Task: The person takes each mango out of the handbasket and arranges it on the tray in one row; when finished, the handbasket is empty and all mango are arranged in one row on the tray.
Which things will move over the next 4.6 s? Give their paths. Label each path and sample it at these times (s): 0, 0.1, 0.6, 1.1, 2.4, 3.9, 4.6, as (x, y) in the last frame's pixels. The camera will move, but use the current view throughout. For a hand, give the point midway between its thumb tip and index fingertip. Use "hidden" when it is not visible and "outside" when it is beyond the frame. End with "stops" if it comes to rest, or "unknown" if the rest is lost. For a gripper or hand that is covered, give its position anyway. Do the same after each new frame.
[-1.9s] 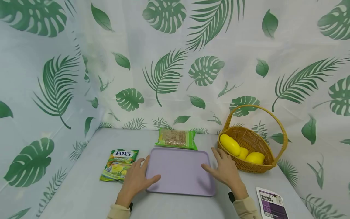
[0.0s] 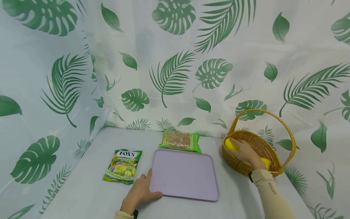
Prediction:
yellow mango: (234, 146) (233, 146) (234, 145) (230, 146) (198, 162) (171, 160) (160, 156)
right hand: (234, 144) (234, 144) (235, 142) (230, 140) (201, 158) (175, 158) (164, 154)

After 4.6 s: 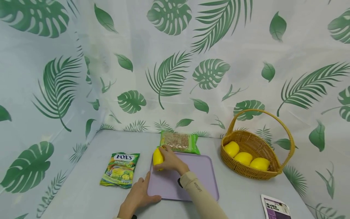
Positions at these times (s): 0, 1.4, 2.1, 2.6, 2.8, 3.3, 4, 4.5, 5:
right hand: (162, 156) (184, 149) (216, 143) (231, 142) (235, 143) (243, 147) (246, 153) (244, 155) (243, 155)

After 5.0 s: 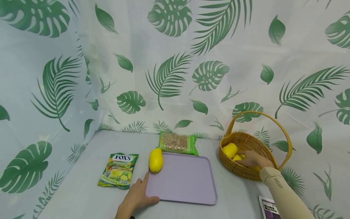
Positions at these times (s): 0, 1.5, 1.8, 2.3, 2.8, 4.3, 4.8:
yellow mango: (239, 159) (234, 151) (226, 151) (210, 154) (190, 162) (169, 162) (169, 163)
right hand: (242, 157) (237, 147) (230, 147) (213, 150) (194, 158) (173, 162) (172, 161)

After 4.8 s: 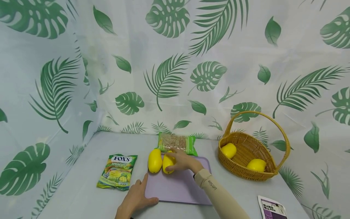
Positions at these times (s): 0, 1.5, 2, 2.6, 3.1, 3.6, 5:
right hand: (171, 161) (209, 146) (226, 142) (232, 144) (232, 144) (230, 146) (235, 143)

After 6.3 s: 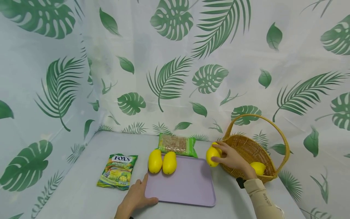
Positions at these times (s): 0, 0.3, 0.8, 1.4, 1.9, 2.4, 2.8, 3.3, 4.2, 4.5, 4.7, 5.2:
yellow mango: (213, 156) (203, 161) (190, 166) (186, 165) stops
right hand: (218, 152) (207, 157) (194, 161) (189, 161) (187, 160) (187, 160) (194, 157) (215, 151) (245, 151) (251, 153) (253, 155) (256, 157)

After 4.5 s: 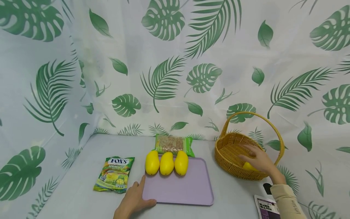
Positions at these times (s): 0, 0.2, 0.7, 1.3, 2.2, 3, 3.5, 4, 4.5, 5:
yellow mango: (250, 167) (250, 167) (251, 165) (246, 162) (244, 159) (245, 159) (240, 152) (229, 152) (209, 158) (195, 164)
right hand: (246, 151) (249, 152) (252, 154) (250, 153) (244, 158) (246, 154) (241, 148) (231, 147) (211, 154) (197, 159)

